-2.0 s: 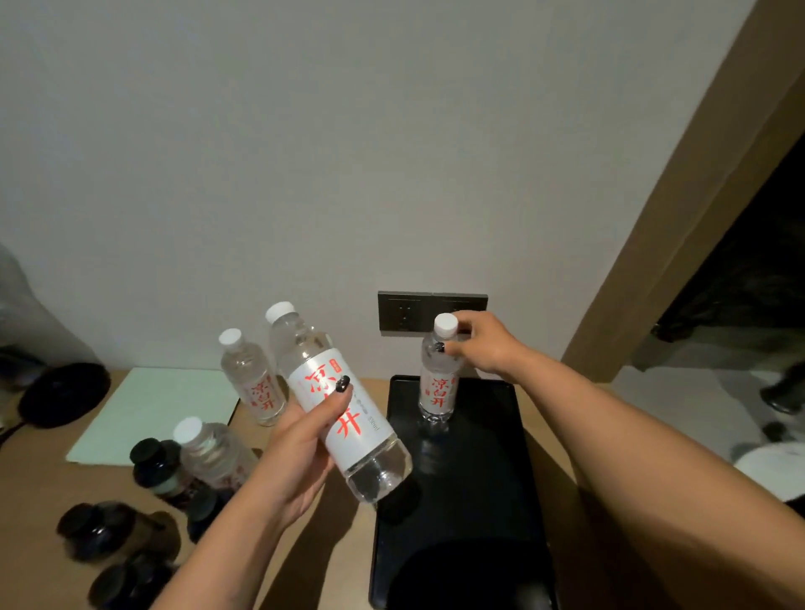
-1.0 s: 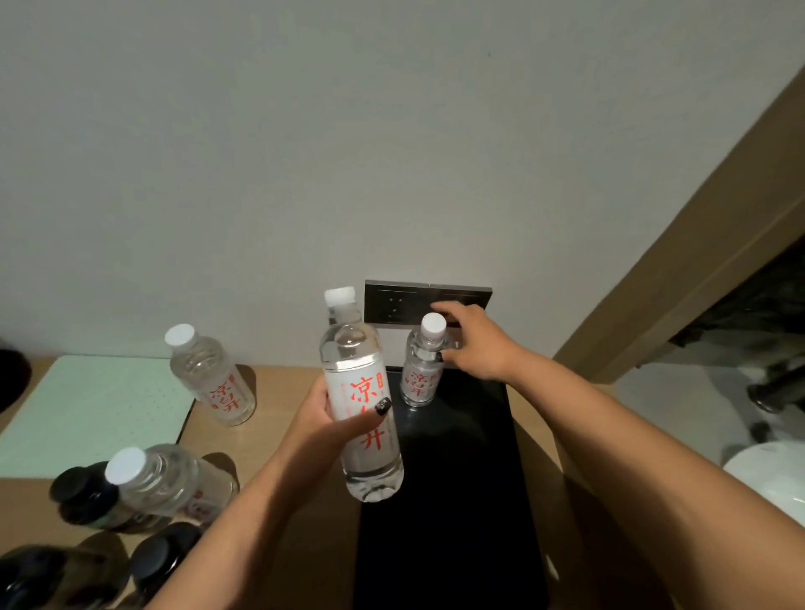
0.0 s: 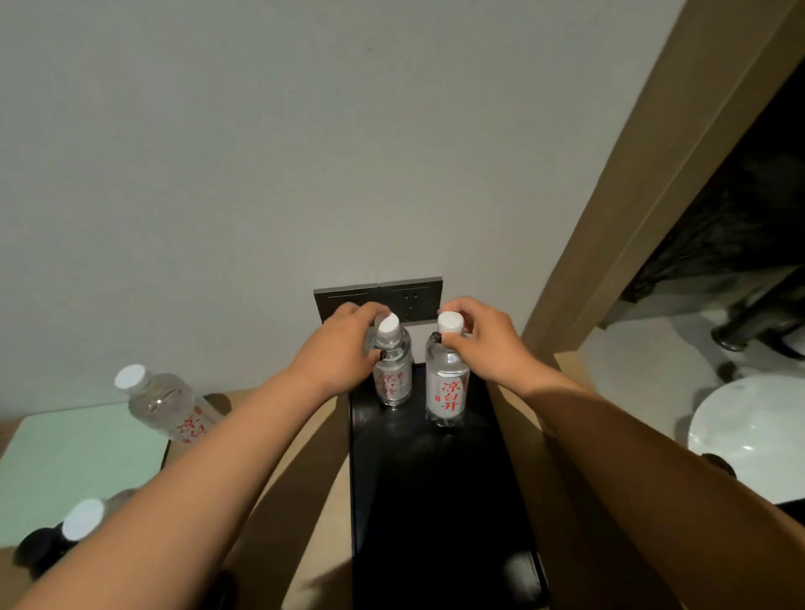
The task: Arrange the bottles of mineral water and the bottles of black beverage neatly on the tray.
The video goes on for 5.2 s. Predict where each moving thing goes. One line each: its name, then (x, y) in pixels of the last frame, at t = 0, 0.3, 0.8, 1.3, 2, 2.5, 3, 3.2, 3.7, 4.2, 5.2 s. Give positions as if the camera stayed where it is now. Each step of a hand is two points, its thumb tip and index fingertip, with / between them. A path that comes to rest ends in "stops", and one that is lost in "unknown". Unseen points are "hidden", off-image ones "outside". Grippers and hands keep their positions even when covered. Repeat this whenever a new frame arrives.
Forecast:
clear water bottle with white cap: (447, 374) (438, 363) (444, 353) stops
clear water bottle with white cap: (107, 513) (107, 513) (107, 513) (107, 513) (107, 513) (51, 587) outside outside (52, 555) outside (414, 560)
clear water bottle with white cap: (170, 406) (170, 406) (170, 406) (170, 406) (170, 406) (170, 406) (170, 406) (170, 406) (170, 406) (175, 421) (315, 444)
left hand: (383, 355)/(391, 308) (395, 338)/(392, 311) (404, 330)/(398, 309) (389, 333)/(395, 308) (246, 386)/(232, 353) (95, 545)/(107, 500) (47, 460)/(52, 429) outside (131, 389)/(113, 338) (147, 406)/(139, 386) (309, 429)/(309, 400)
right hand: (444, 337)/(437, 316) (443, 334)/(433, 312) (449, 326)/(442, 304) (448, 324)/(447, 299) (400, 315)/(411, 274) (166, 485)/(139, 472) (95, 542)/(134, 439) (48, 516)/(87, 424) (171, 525)/(220, 451) (232, 569)/(281, 486) (418, 509)/(448, 445)

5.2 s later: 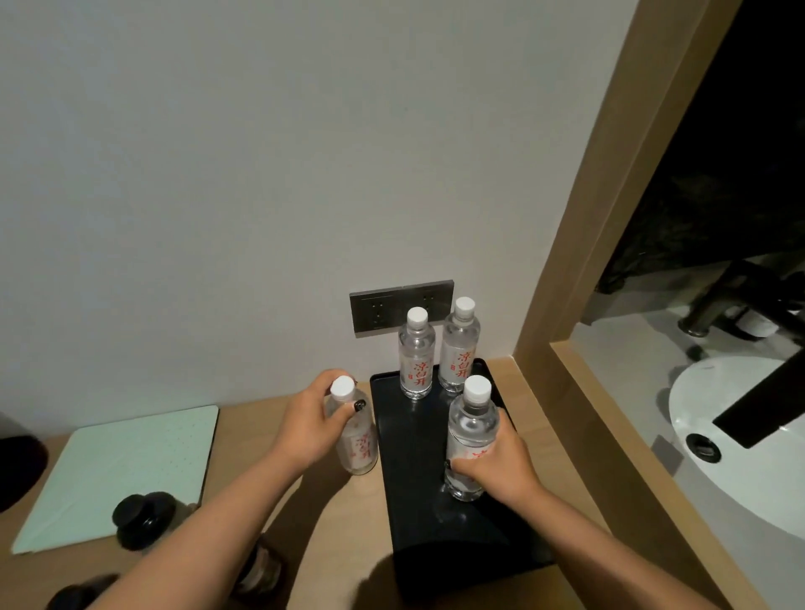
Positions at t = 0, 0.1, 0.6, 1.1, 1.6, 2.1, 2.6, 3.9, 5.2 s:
clear water bottle with white cap: (470, 440) (456, 419) (420, 372) (414, 354) (421, 347) (421, 347) (441, 376) (436, 382) (427, 383)
clear water bottle with white cap: (353, 426) (353, 426) (352, 427) (354, 427) (349, 428) (417, 422) (479, 402) (468, 381) (473, 378)
left hand: (355, 404)/(354, 379) (356, 405)/(353, 381) (353, 409)/(352, 382) (359, 407)/(354, 378) (368, 433)/(344, 397) (438, 435)/(415, 382) (438, 373)/(442, 336) (439, 377)/(439, 337) (386, 382)/(350, 332)
right hand: (450, 468)/(471, 414) (439, 454)/(458, 402) (413, 423)/(434, 385) (403, 407)/(434, 374) (439, 423)/(460, 396) (416, 392)/(413, 359) (481, 373)/(479, 346) (473, 358)/(473, 334) (477, 341)/(483, 309)

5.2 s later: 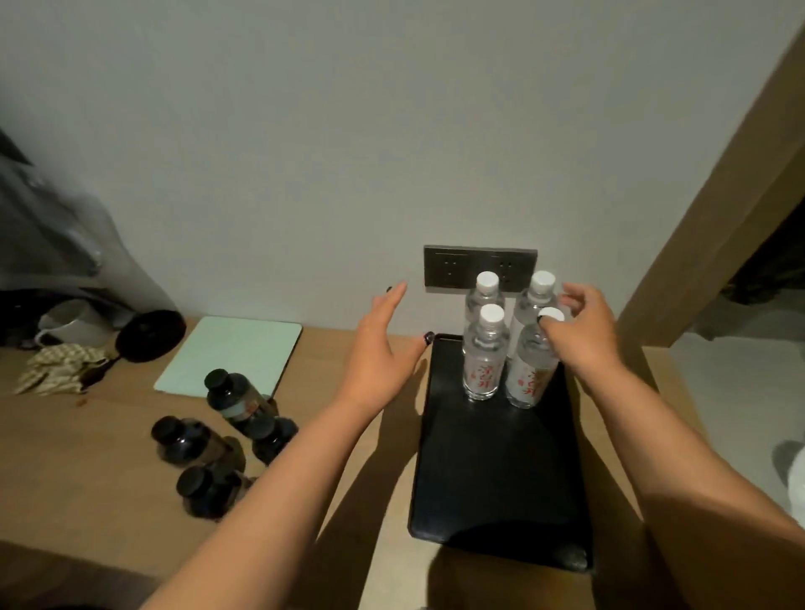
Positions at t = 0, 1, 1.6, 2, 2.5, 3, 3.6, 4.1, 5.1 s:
black beverage bottle: (191, 443) (183, 448) (144, 434) (186, 384) (427, 412) (484, 415) (486, 404) (487, 399) (484, 394)
black beverage bottle: (273, 439) (239, 447) (304, 444) (367, 439) (533, 467) (561, 485) (550, 414) (534, 410) (530, 403)
left hand: (427, 333)/(404, 276) (186, 446)/(195, 418) (110, 399)/(129, 400) (151, 336)/(184, 341) (433, 361)/(422, 364) (502, 409)/(493, 385) (492, 416)/(487, 371) (491, 408)/(492, 364) (486, 406)/(480, 363)
right hand: (541, 318)/(559, 286) (232, 419)/(237, 392) (313, 417)/(327, 409) (401, 424)/(400, 425) (571, 439)/(575, 436) (589, 456)/(594, 459) (538, 394)/(554, 377) (527, 388)/(550, 379) (521, 387)/(542, 376)

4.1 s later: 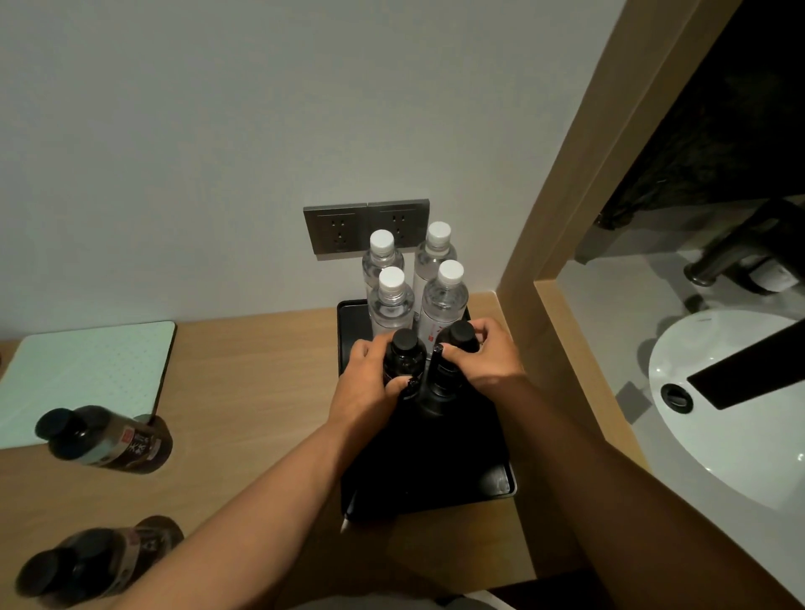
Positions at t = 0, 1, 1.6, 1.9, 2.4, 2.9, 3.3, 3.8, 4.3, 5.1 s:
black beverage bottle: (106, 439) (106, 439) (106, 439) (106, 439) (100, 443) (44, 440) (16, 462) (166, 510) (194, 538) (394, 416)
black beverage bottle: (96, 562) (96, 562) (96, 562) (96, 562) (96, 562) (96, 562) (96, 562) (89, 569) (101, 520) (247, 476)
left hand: (408, 375)/(402, 329) (403, 373)/(390, 329) (382, 386)/(358, 345) (244, 377)/(240, 343) (65, 424)/(81, 408) outside outside outside/(102, 528) (65, 485)/(139, 483) (249, 440)/(282, 449)
right hand: (440, 346)/(460, 331) (434, 346)/(453, 330) (452, 331)/(487, 295) (364, 347)/(400, 298) (128, 455)/(131, 409) (34, 472)/(33, 441) outside/(23, 437) (125, 538)/(168, 485) (171, 557)/(205, 508) (374, 439)/(408, 410)

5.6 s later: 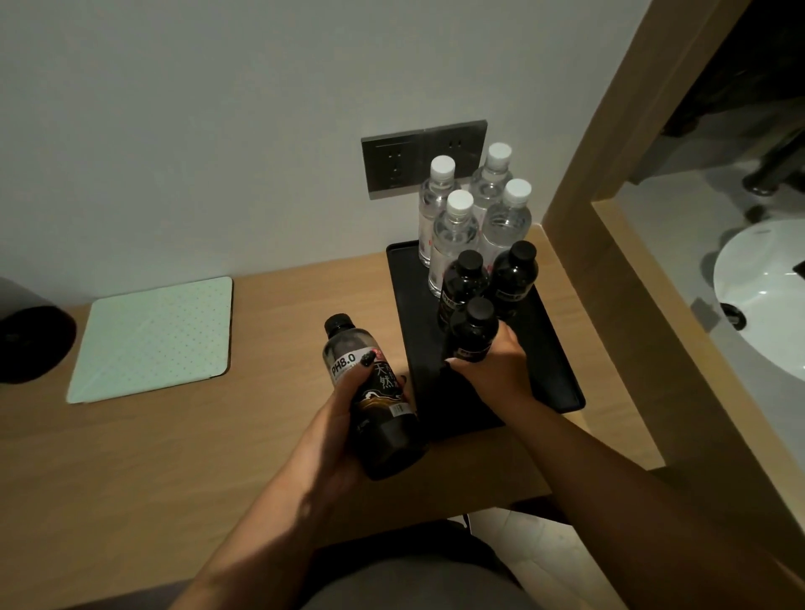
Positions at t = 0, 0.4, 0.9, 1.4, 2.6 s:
black beverage bottle: (468, 337) (474, 332) (474, 332) (478, 326) (481, 326)
black beverage bottle: (372, 396) (404, 385) (521, 390) (550, 329) (532, 325)
left hand: (379, 365)/(398, 369) (433, 377)/(424, 362) (552, 404)/(531, 363) (497, 333)/(488, 296) (496, 329)/(478, 294)
right hand: (449, 361)/(480, 324) (511, 359)/(510, 349) (550, 325)/(545, 315) (546, 313)/(554, 295) (533, 321)/(538, 282)

